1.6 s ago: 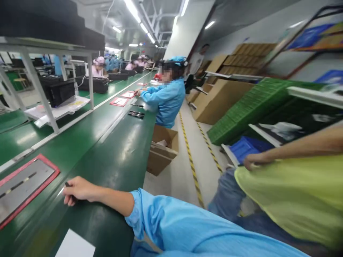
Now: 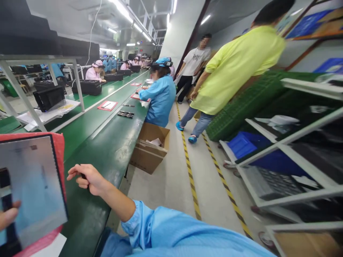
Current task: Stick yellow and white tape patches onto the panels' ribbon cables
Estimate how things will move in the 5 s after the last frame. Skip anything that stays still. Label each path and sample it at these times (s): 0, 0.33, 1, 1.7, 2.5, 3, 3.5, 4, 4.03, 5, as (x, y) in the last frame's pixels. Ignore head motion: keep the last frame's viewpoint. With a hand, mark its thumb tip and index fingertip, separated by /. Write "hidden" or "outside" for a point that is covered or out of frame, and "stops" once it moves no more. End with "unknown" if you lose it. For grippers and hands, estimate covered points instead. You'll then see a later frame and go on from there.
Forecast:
black tweezers: (83, 176) (99, 175) (96, 173) (79, 223) (47, 215) (43, 225) (42, 227) (42, 226) (42, 227) (94, 181)
display panel on pink bubble wrap: hidden (75, 193) (81, 197) (83, 205) (83, 205) (83, 205) (83, 205) (83, 205) (83, 205) (82, 194)
yellow tape patch: hidden hidden hidden hidden hidden hidden hidden (44, 250) (44, 250) (88, 192)
right hand: (74, 164)/(71, 174) (87, 177)/(91, 181) (88, 179)/(92, 177) (76, 207)/(82, 218) (35, 223)/(46, 218) (31, 235)/(45, 226) (30, 238)/(44, 228) (30, 238)/(44, 229) (29, 238)/(43, 228) (88, 179)/(96, 179)

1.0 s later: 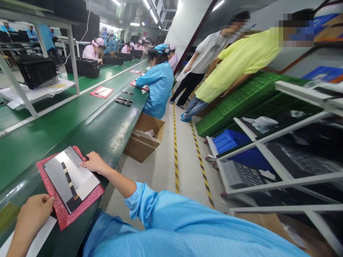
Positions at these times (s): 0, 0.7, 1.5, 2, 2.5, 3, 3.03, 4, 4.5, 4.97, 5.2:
black tweezers: (87, 158) (67, 209) (32, 199) (28, 210) (26, 211) (27, 210) (26, 211) (85, 166) (83, 176) stops
display panel on pink bubble wrap: (71, 182) (72, 190) (72, 190) (72, 190) (72, 190) (72, 190) (72, 190) (71, 179) (69, 179) (72, 181) (72, 181)
yellow tape patch: hidden hidden hidden hidden hidden (29, 232) (29, 232) (78, 178) (85, 196) stops
left hand: (52, 197)/(50, 208) (72, 227)/(75, 225) (20, 244)/(22, 231) (18, 244)/(23, 235) (19, 243)/(26, 233) (21, 242)/(27, 232) (21, 242)/(27, 232) (82, 212)/(74, 204) (83, 217)/(75, 204) (84, 218)/(82, 203) (84, 219)/(82, 203)
right hand: (78, 164)/(82, 163) (64, 193)/(70, 203) (18, 208)/(30, 203) (14, 219)/(29, 211) (12, 223)/(29, 212) (12, 222)/(28, 213) (11, 223)/(28, 212) (78, 164)/(87, 164) (73, 182)/(84, 180) (76, 183)/(83, 182) (77, 182)/(83, 182)

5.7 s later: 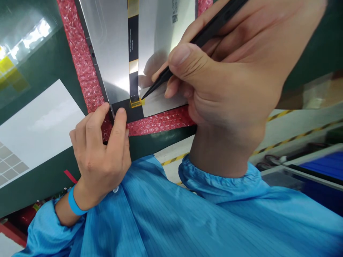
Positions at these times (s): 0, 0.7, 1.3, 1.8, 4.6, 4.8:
black tweezers: (194, 46) (194, 46) (196, 43) (201, 40) hidden outside
left hand: (122, 135)/(126, 111) (123, 134)/(124, 110) (123, 134)/(126, 110) (146, 133)/(142, 104) unknown
right hand: (153, 43)/(168, 60) (157, 51)/(174, 56) (158, 47)/(173, 59) (160, 38)/(177, 56) unknown

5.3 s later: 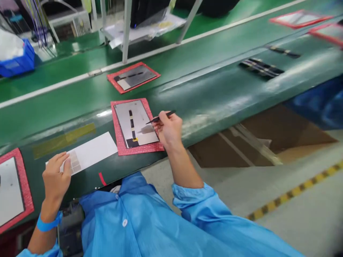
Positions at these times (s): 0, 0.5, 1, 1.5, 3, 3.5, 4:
black tweezers: (161, 118) (110, 134) (83, 141) (84, 143) (167, 128) stops
display panel on pink bubble wrap: (133, 77) (133, 77) (133, 77) (133, 77) (109, 89) (97, 104) (82, 123)
white tape patch: hidden (77, 157) (77, 157) (77, 157) (151, 136) stops
left hand: (69, 159)/(70, 155) (64, 169)/(66, 164) (82, 166)/(79, 158) (84, 166)/(80, 157) (101, 98)/(92, 93) unknown
right hand: (159, 108)/(158, 115) (104, 130)/(110, 133) (76, 141)/(85, 142) (77, 145)/(85, 145) (165, 124)/(166, 128) stops

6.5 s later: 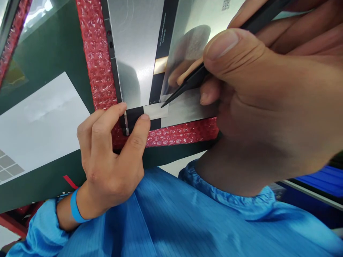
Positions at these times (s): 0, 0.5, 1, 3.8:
black tweezers: hidden hidden (290, 22) (120, 97)
display panel on pink bubble wrap: (8, 29) (8, 29) (8, 29) outside
white tape patch: hidden (158, 110) (151, 110) hidden
left hand: (133, 132)/(150, 121) (155, 139)/(164, 112) (159, 140)/(163, 104) outside

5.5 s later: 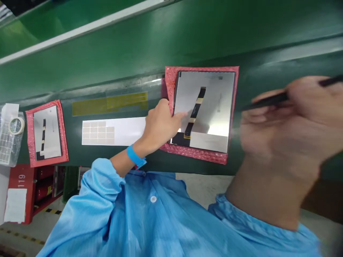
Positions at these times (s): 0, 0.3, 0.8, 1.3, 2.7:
black tweezers: (289, 94) (178, 79) (161, 86) (159, 86) (244, 111)
yellow tape patch: hidden hidden (144, 108) (144, 108) (202, 131)
left hand: (183, 112)/(172, 114) (135, 108)/(138, 98) (134, 109)/(141, 103) (136, 109)/(143, 103) (182, 140)/(194, 130)
right hand: (284, 85)/(283, 105) (165, 79)/(178, 78) (151, 86)/(159, 86) (146, 88)/(158, 87) (222, 105)/(235, 113)

